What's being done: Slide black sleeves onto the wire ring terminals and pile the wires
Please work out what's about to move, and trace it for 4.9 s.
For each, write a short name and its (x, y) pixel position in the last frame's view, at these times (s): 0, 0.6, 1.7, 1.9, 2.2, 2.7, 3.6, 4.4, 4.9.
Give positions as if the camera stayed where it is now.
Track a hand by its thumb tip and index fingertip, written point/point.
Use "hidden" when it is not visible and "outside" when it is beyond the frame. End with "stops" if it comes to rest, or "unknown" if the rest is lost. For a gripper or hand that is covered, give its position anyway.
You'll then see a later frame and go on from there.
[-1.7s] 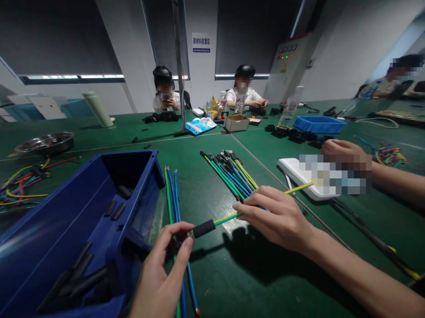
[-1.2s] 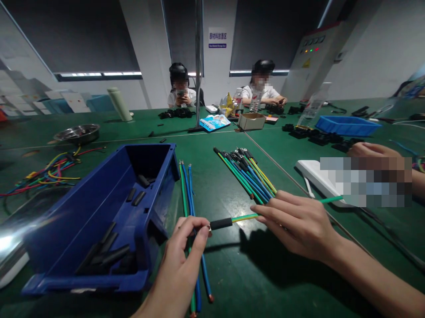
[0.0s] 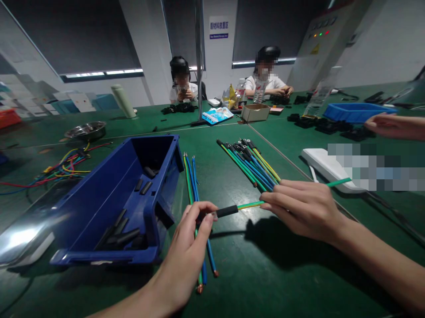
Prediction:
yellow-green wire with black sleeve: (279, 199) (294, 180) (274, 195) (273, 192) (272, 185) stops
blue wire with ring terminal: (201, 210) (201, 210) (201, 210) (204, 213) (199, 206) (195, 208) (248, 202) (259, 200) (248, 185)
yellow-green wire with ring terminal: (191, 199) (191, 199) (191, 199) (191, 199) (190, 207) (190, 212) (206, 216) stops
blue wire with ring terminal: (195, 196) (195, 196) (195, 196) (195, 196) (196, 206) (193, 210) (210, 214) stops
left hand: (211, 214)/(218, 212) (208, 217)/(216, 204) (212, 228)/(214, 221) (219, 233)/(216, 224) (203, 233)/(215, 224) (206, 237)/(215, 233) (237, 264)/(223, 213) (240, 307)/(248, 239) (240, 293)/(252, 246)
right hand: (264, 203)/(263, 202) (275, 183)/(271, 175) (263, 185)/(256, 164) (262, 184)/(256, 162) (273, 169)/(267, 161) (225, 199)/(220, 195) (228, 180)/(222, 180) (239, 173)/(228, 175) (236, 171)/(226, 179)

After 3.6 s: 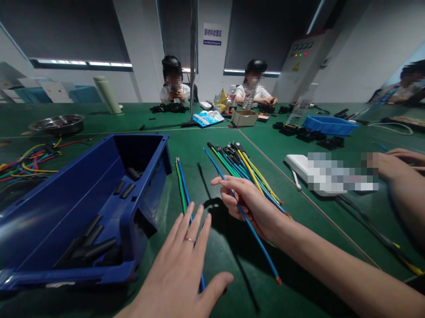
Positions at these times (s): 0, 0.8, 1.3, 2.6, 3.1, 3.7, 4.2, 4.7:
blue wire with ring terminal: (238, 205) (248, 203) (239, 189) (251, 171) (246, 175) (251, 171) (248, 175) (245, 182)
black sleeve: hidden hidden hidden hidden hidden (207, 225) (191, 212) (192, 211)
left hand: (225, 270)/(212, 216) (227, 317)/(236, 243) (227, 300)/(240, 249) (121, 172)/(126, 169) unknown
right hand: (219, 182)/(212, 183) (229, 176)/(218, 177) (227, 173)/(217, 181) (248, 175)/(245, 178) (247, 176)/(249, 180) (248, 173)/(249, 176) (247, 174)/(251, 182) (242, 182)/(249, 189)

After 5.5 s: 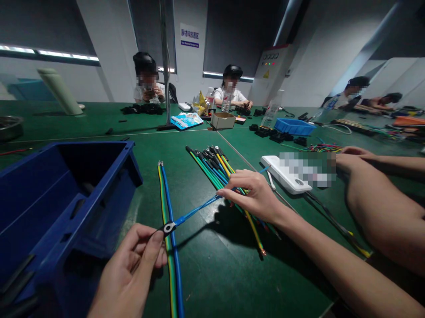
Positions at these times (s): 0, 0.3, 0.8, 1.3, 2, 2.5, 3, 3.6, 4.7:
blue wire with ring terminal: (220, 195) (220, 198) (216, 208) (220, 195) (219, 199) (215, 199) (216, 195) (220, 194) (221, 201)
black sleeve: (165, 231) (162, 230) (171, 241) (158, 235) (157, 231) (167, 228) (179, 216) (183, 211) (182, 233)
left hand: (166, 233)/(164, 246) (160, 229)/(163, 239) (176, 233)/(173, 229) (174, 222)/(165, 223) (166, 221)/(162, 223) (176, 230)/(177, 220) (170, 230)/(169, 211) (167, 225)/(175, 226) (168, 225)/(168, 226)
right hand: (218, 194)/(227, 199) (218, 196)/(226, 201) (211, 208)/(221, 209) (218, 194)/(225, 199) (218, 197)/(223, 200) (215, 202)/(217, 200) (218, 199)/(220, 197) (218, 197)/(224, 199) (220, 205)/(221, 201)

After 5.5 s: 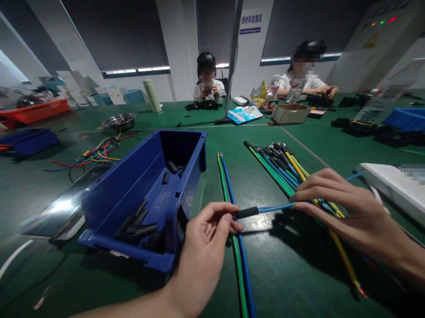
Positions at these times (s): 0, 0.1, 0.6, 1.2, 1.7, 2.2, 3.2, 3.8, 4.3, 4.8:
blue wire with ring terminal: (296, 204) (293, 209) (311, 193) (350, 190) (335, 184) (316, 203) hidden (329, 231) stops
yellow-green wire with ring terminal: (233, 231) (233, 231) (233, 231) (233, 231) (233, 231) (233, 231) (233, 231) (248, 233) (250, 225) (248, 227)
blue wire with ring terminal: (238, 231) (238, 231) (238, 231) (238, 231) (238, 231) (238, 231) (238, 231) (252, 233) (253, 224) (255, 221)
black sleeve: (247, 213) (244, 213) (248, 204) (290, 160) (303, 131) hidden hidden hidden hidden hidden
left hand: (234, 211)/(238, 210) (232, 209)/(237, 209) (235, 207)/(231, 203) (257, 270)/(252, 223) (252, 266)/(254, 226) (273, 284)/(252, 224) (133, 171)/(141, 176) (156, 228)/(155, 229) (186, 198)/(187, 193) unknown
right hand: (296, 211)/(295, 207) (295, 214)/(293, 210) (300, 203)/(299, 200) (321, 182)/(317, 179) (324, 179)/(314, 159) (296, 198)/(284, 171) (300, 210)/(282, 186) outside/(261, 297) (274, 263)/(248, 234) (260, 254)/(264, 245)

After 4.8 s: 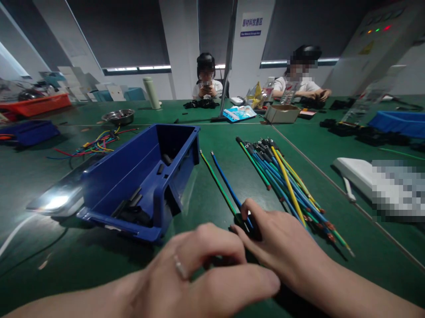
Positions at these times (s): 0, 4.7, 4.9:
yellow-green wire with ring terminal: (232, 210) (280, 184) (273, 180)
blue wire with ring terminal: (239, 205) (201, 204) (201, 204)
right hand: (239, 228)/(244, 222) (291, 161)/(305, 164) (287, 163)/(299, 165)

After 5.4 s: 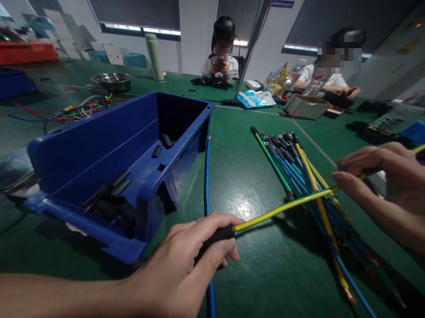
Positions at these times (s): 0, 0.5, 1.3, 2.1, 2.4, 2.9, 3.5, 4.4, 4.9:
yellow-green wire with ring terminal: (315, 196) (314, 201) (322, 184) (311, 199) (304, 203) (333, 213) (339, 243) (318, 287) (343, 214)
black sleeve: (217, 238) (219, 240) (240, 208) (243, 219) (241, 220) (253, 229) (252, 249) (229, 230) (263, 132)
left hand: (231, 239)/(245, 235) (232, 242)/(248, 228) (227, 239)/(229, 205) (224, 221)/(229, 226) (226, 219)/(234, 231) (231, 228)/(238, 250) (236, 243)/(236, 283) (217, 212)/(226, 249) (220, 246)/(229, 209)
right hand: (333, 177)/(343, 180) (323, 185)/(337, 189) (337, 167)/(346, 172) (346, 161)/(356, 174) (329, 170)/(341, 188) (295, 230)/(297, 218) (275, 246)/(268, 234) (337, 299)/(328, 278) (340, 224)/(341, 240)

